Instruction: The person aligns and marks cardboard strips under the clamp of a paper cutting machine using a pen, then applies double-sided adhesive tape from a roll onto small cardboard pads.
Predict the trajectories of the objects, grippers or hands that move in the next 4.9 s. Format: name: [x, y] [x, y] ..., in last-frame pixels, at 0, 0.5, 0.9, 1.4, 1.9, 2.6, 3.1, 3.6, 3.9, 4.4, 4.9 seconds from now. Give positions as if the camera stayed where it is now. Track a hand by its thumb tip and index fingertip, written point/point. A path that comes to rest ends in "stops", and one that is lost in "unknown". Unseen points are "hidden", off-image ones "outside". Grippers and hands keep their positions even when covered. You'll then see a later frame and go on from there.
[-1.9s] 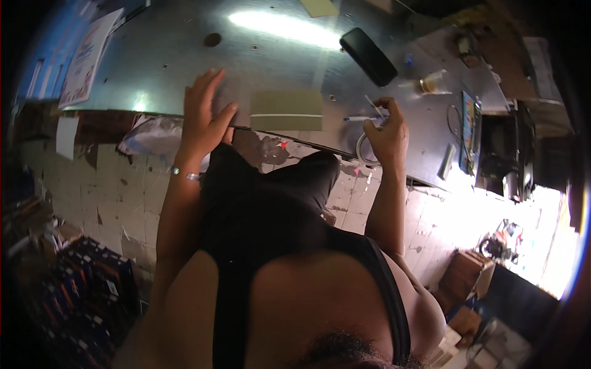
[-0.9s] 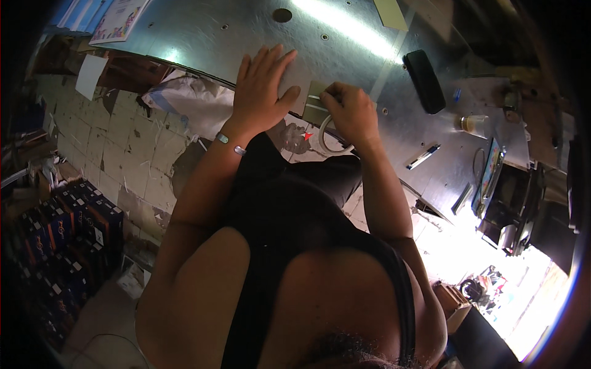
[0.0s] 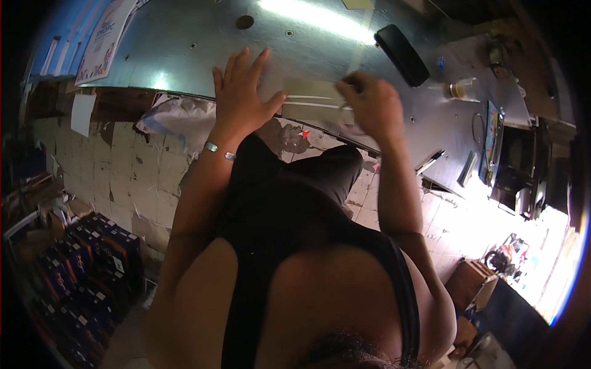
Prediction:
roll of white double-sided tape: [352, 119] [416, 167] [435, 170] [433, 148] [437, 144] [429, 148] [429, 147] [425, 145] [424, 145] [423, 145] [434, 187]
left hand: [282, 93]/[269, 52] [278, 91]/[268, 47] [284, 96]/[268, 49] [283, 94]/[286, 57] [281, 93]/[298, 74] [286, 89]/[311, 100] [287, 92]/[325, 90] [290, 86]/[328, 99] [296, 79]/[343, 101] [306, 76]/[349, 101] [310, 78]/[357, 99]
right hand: [338, 86]/[345, 87] [437, 136]/[444, 140] [433, 146]/[433, 143] [422, 121]/[428, 128] [433, 118]/[437, 126] [419, 119]/[424, 125] [423, 114]/[425, 122] [417, 115]/[424, 122] [417, 115]/[423, 122] [418, 115]/[423, 120] [408, 208]/[428, 193]

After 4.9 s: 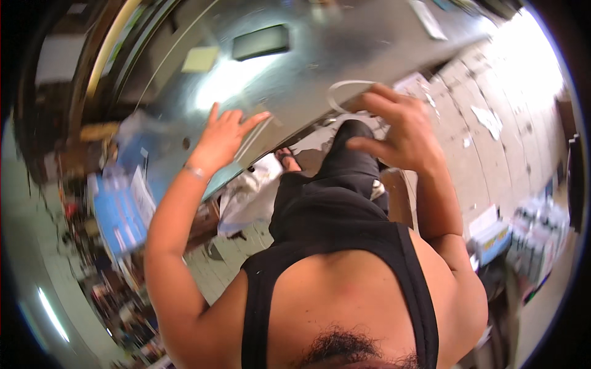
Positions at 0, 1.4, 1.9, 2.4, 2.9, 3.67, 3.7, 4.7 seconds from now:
roll of white double-sided tape: [353, 96] [398, 160] [394, 147] [368, 137] [333, 129] [324, 122] [325, 120] [314, 115]
left hand: [235, 137]/[267, 112] [376, 164]/[384, 144] [368, 152]/[368, 144] [343, 147]/[343, 138] [311, 144]/[307, 137] [299, 142]/[293, 136] [299, 141]/[293, 134] [296, 127]/[288, 112]
right hand: [354, 142]/[355, 108] [407, 165]/[422, 112] [407, 150]/[418, 123] [384, 142]/[391, 116] [356, 112]/[356, 114] [348, 105]/[355, 107] [351, 103]/[358, 108] [343, 112]/[337, 107]

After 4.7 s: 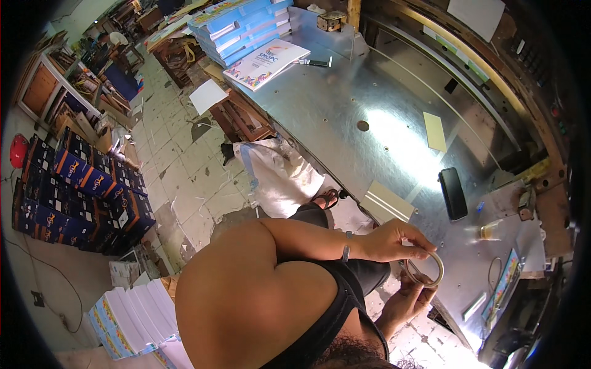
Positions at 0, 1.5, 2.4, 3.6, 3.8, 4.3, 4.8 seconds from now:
roll of white double-sided tape: [424, 267] [427, 336] hidden hidden hidden hidden hidden
left hand: [419, 259]/[429, 251] outside [445, 262]/[453, 289] [323, 365]/[325, 367] [339, 334]/[346, 337] [349, 340]/[351, 342] [351, 344]/[352, 344]
right hand: [424, 283]/[426, 277] [423, 337]/[418, 347] [311, 328]/[308, 335] [273, 320]/[261, 315] [257, 323]/[257, 316] [302, 355]/[297, 357] [314, 351]/[307, 354]

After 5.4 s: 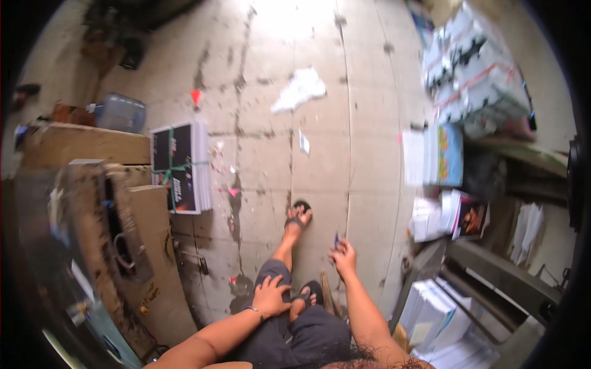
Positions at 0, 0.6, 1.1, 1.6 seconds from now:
blue and white pen: [336, 243] [342, 299] [327, 339] outside
left hand: [290, 306]/[289, 288] [233, 349]/[221, 335] [86, 316]/[82, 309] [87, 321]/[84, 316]
right hand: [331, 254]/[337, 239] [350, 270]/[344, 273] [345, 310]/[339, 315] outside

